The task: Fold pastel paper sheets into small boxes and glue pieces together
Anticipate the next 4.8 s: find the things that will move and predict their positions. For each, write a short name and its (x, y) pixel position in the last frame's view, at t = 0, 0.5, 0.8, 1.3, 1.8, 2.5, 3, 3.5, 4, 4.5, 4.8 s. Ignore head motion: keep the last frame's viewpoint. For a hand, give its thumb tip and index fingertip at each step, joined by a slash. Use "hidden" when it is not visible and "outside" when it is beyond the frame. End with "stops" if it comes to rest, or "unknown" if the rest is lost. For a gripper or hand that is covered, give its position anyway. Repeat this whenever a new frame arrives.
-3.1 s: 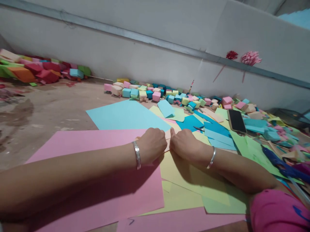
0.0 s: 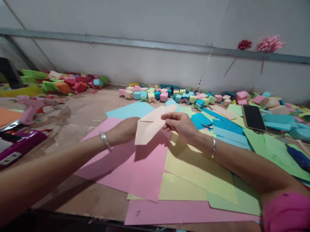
folded peach paper: (153, 125) (155, 130) (160, 129) (167, 133) (165, 136) (169, 135) (163, 136) (157, 136) (164, 106) (172, 101) (174, 99)
large pink paper sheet: (126, 155) (124, 154) (124, 154) (124, 154) (124, 154) (124, 154) (124, 154) (124, 154) (129, 155) (118, 179) (118, 179)
large light blue paper sheet: (132, 110) (132, 110) (132, 110) (132, 110) (132, 110) (132, 110) (132, 110) (132, 110) (132, 110) (144, 120) (138, 122)
left hand: (150, 128)/(150, 127) (155, 123)/(160, 118) (156, 119)/(159, 117) (160, 127)/(157, 131) (164, 131)/(163, 132) (164, 135)/(164, 133) (156, 138)/(150, 137) (140, 133)/(131, 136) (148, 118)/(147, 117) (137, 124)/(140, 114) (128, 129)/(126, 122)
right hand: (166, 122)/(162, 118) (170, 122)/(164, 123) (176, 136)/(169, 140) (187, 142)/(189, 149) (178, 132)/(179, 132) (182, 134)/(180, 129) (176, 137)/(176, 134) (180, 135)/(179, 138) (177, 113)/(178, 116) (178, 112)/(182, 117) (178, 111)/(181, 116)

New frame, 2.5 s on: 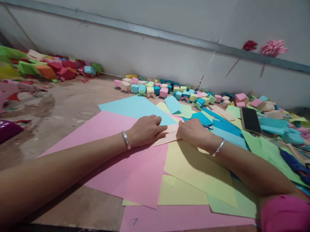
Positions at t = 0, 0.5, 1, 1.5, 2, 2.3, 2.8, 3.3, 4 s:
folded peach paper: (169, 134) (163, 135) (156, 134) (165, 103) (175, 98) (177, 96) (131, 158) (132, 151) (161, 108)
large pink paper sheet: (115, 155) (115, 155) (115, 155) (126, 156) (113, 185) (113, 185) (113, 185) (113, 178) (113, 172)
large light blue paper sheet: (133, 108) (133, 108) (133, 108) (133, 108) (142, 117) (135, 118) (130, 122) (118, 121) (93, 121)
left hand: (164, 134)/(164, 131) (155, 136)/(149, 135) (138, 130)/(127, 133) (147, 114)/(145, 113) (135, 120)/(138, 110) (124, 125)/(121, 117) (121, 133)/(128, 122) unknown
right hand: (182, 134)/(180, 128) (177, 136)/(176, 134) (181, 134)/(180, 137) (179, 111)/(179, 114) (180, 110)/(184, 116) (180, 109)/(183, 115) (155, 161)/(161, 167) (156, 148)/(160, 151) (174, 114)/(173, 119)

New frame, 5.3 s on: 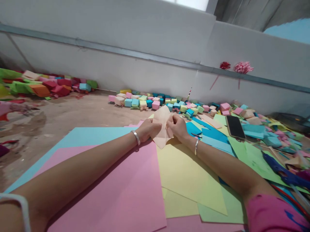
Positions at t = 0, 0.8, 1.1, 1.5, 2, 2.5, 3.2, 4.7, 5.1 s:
folded peach paper: (162, 127) (161, 126) (161, 127) (162, 128) (163, 130) (164, 131) (165, 131) (164, 132) (164, 135)
right hand: (170, 122)/(172, 124) (168, 124)/(165, 124) (166, 125)/(165, 125) (167, 125)/(166, 125) (169, 127)/(169, 128) (168, 126)/(169, 121) (169, 125)/(168, 124) (167, 125)/(166, 127) (168, 129)/(168, 130)

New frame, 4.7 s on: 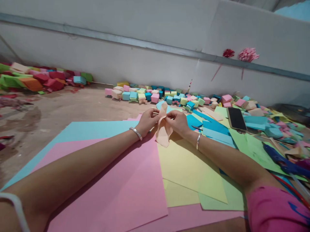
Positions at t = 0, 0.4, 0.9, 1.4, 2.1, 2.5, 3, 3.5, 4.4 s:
left hand: (164, 116)/(162, 115) (165, 119)/(165, 118) (161, 117)/(162, 113) (163, 116)/(163, 114) (163, 111)/(163, 114) (161, 119)/(160, 118) (162, 123)/(162, 120) (161, 119)/(159, 117) (158, 121)/(160, 119)
right hand: (166, 118)/(166, 119) (168, 121)/(168, 123) (167, 120)/(170, 123) (166, 121)/(163, 122) (166, 117)/(169, 109) (167, 119)/(169, 111) (169, 121)/(168, 118) (170, 119)/(171, 114) (167, 118)/(163, 118)

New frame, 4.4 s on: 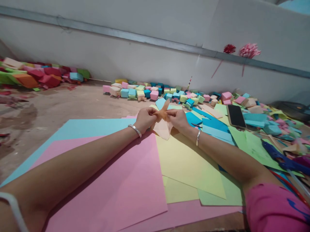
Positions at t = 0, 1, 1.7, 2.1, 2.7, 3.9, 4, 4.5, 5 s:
folded peach paper: (163, 121) (167, 124) (166, 126) (167, 129) (167, 126) (165, 120) (166, 120) (166, 121) (167, 123)
left hand: (157, 118)/(160, 116) (166, 119)/(165, 117) (164, 118)/(161, 115) (164, 118)/(162, 114) (160, 117)/(162, 113) (160, 114)/(159, 112) (161, 115)/(160, 113) (161, 111)/(161, 115) (160, 115)/(163, 116)
right hand: (167, 115)/(162, 115) (168, 115)/(169, 115) (166, 117)/(165, 116) (164, 119)/(165, 119) (162, 119)/(166, 117) (165, 113)/(164, 108) stops

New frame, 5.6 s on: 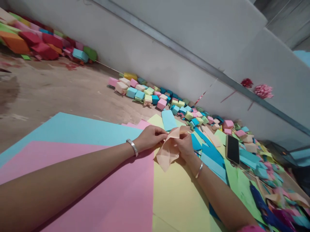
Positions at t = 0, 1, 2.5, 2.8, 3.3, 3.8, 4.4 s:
folded peach paper: (170, 148) (167, 153) (169, 147) (168, 149) (167, 149) (163, 146) (162, 145)
left hand: (168, 136)/(169, 140) (164, 137)/(167, 139) (167, 135)/(168, 134) (165, 133)/(167, 133) (162, 137)/(167, 137) (161, 137)/(166, 137) (161, 135)/(164, 135)
right hand: (170, 138)/(171, 135) (165, 140)/(170, 139) (171, 135)/(173, 135) (171, 139)/(168, 134) (171, 138)/(175, 144) (167, 140)/(163, 136) (169, 138)/(162, 134)

